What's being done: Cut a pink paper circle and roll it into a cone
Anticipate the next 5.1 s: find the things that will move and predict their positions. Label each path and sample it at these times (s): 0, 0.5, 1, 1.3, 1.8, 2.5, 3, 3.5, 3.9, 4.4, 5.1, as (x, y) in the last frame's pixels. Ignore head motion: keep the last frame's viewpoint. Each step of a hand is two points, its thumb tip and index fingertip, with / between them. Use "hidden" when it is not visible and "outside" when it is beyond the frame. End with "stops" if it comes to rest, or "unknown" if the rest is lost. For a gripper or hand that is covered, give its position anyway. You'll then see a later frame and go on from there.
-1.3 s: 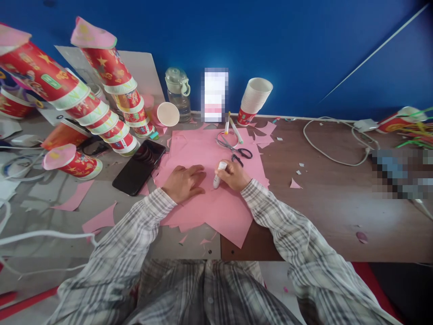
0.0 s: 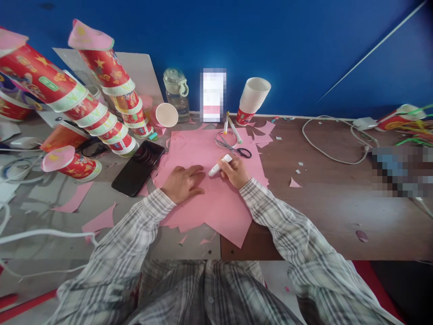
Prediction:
white glue stick: (219, 166) (218, 166) (214, 173) (214, 172) (220, 163) (216, 168) (218, 168) (213, 173) (226, 158) (227, 157) (218, 154)
right hand: (206, 162)/(218, 169) (203, 163)/(215, 170) (199, 167)/(215, 171) (199, 168)/(215, 172) (206, 157)/(219, 167) (204, 163)/(216, 169) (204, 162)/(218, 169) (204, 165)/(216, 171) (216, 148)/(226, 160) (225, 150)/(226, 153) (219, 163)/(221, 156)

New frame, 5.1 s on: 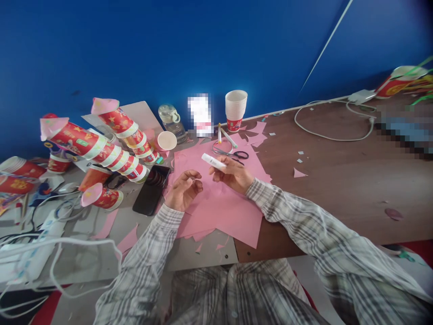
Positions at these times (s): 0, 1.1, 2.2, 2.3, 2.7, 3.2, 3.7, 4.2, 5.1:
white glue stick: (214, 162) (198, 179) (194, 179) (194, 180) (196, 180) (198, 182) stops
left hand: (193, 180)/(195, 174) (195, 181)/(197, 176) (194, 182)/(197, 176) (195, 183)/(197, 176) (196, 183)/(197, 177) (197, 183)/(197, 178) (201, 184)/(200, 180) (204, 186)/(201, 181) (199, 183)/(198, 180)
right hand: (216, 171)/(218, 164) (198, 192)/(202, 176) (197, 182)/(207, 192) (195, 186)/(209, 191) (197, 189)/(206, 189) (198, 192)/(206, 190) (205, 195)/(210, 188) (207, 191)/(211, 186) (206, 191)/(208, 192)

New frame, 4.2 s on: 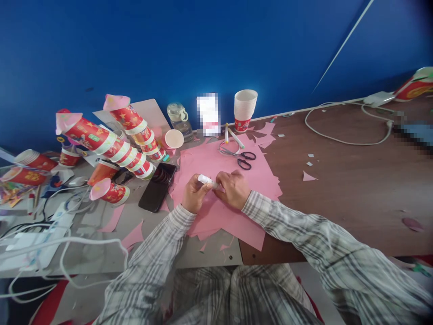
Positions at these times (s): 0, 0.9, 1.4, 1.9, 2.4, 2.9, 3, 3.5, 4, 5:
white glue stick: (208, 181) (206, 182) (211, 172) (225, 161) (227, 158) stops
right hand: (213, 191)/(217, 186) (211, 191)/(214, 192) (216, 180)/(220, 179) (228, 167)/(228, 162) (206, 181)/(211, 179) (224, 173)/(222, 172) (226, 175)/(222, 173) (225, 174)/(219, 173) (223, 176)/(219, 175) (220, 177)/(217, 173)

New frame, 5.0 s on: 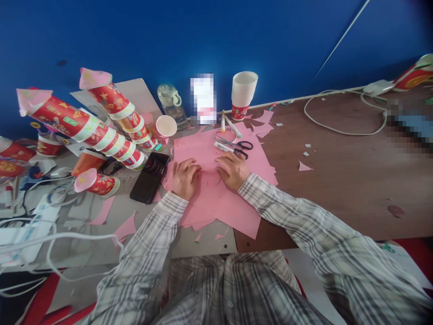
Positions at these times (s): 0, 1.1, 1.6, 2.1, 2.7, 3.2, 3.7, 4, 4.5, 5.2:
pink paper circle: (206, 169) (200, 159) (201, 164) (204, 163) (205, 165) (205, 164) (206, 164) (206, 166) (205, 166) (207, 169)
left hand: (199, 172)/(201, 170) (195, 166)/(192, 169) (200, 171)/(200, 169) (203, 173)/(202, 172) (204, 173)/(203, 174) (202, 172)/(200, 173) (201, 171)/(199, 173) (203, 172)/(201, 174) (201, 171)/(199, 173) (207, 173)/(204, 166)
right hand: (214, 167)/(212, 163) (217, 169)/(209, 169) (212, 173)/(207, 166) (214, 174)/(205, 165) (212, 172)/(207, 171) (227, 151)/(229, 160) (219, 157)/(219, 161) (212, 166)/(223, 170) (214, 165)/(220, 169) (213, 168)/(213, 169)

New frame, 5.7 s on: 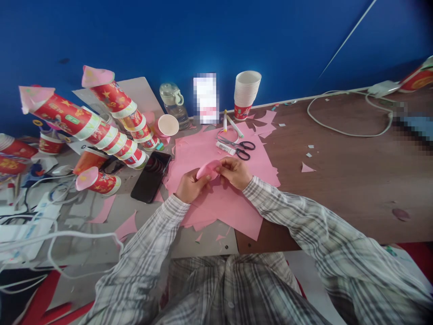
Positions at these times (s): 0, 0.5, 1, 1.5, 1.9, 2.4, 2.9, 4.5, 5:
pink paper circle: (209, 170) (208, 168) (208, 168) (210, 171) (210, 177) (209, 165) (208, 170) (207, 174) (193, 164)
left hand: (211, 175)/(210, 178) (210, 177)/(208, 183) (209, 174)/(208, 176) (210, 176)/(207, 183) (209, 177)/(208, 179) (208, 174)/(206, 177) (207, 175)/(209, 177) (207, 176)/(208, 180) (196, 168)/(195, 174)
right hand: (204, 168)/(215, 168) (204, 173)/(215, 171) (201, 177)/(213, 170) (203, 173)/(214, 175) (205, 176)/(211, 170) (201, 173)/(214, 177) (202, 174)/(211, 176) (202, 173)/(213, 183) (200, 181)/(216, 183)

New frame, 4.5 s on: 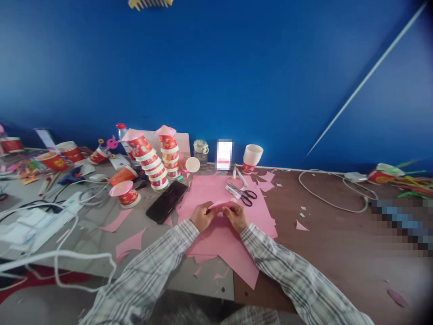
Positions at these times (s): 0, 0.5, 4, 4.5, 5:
pink paper circle: (220, 207) (211, 196) (205, 172) stops
left hand: (218, 209)/(218, 213) (210, 201)/(208, 206) (224, 205)/(227, 193) (234, 221)/(234, 211) (229, 211)/(233, 208)

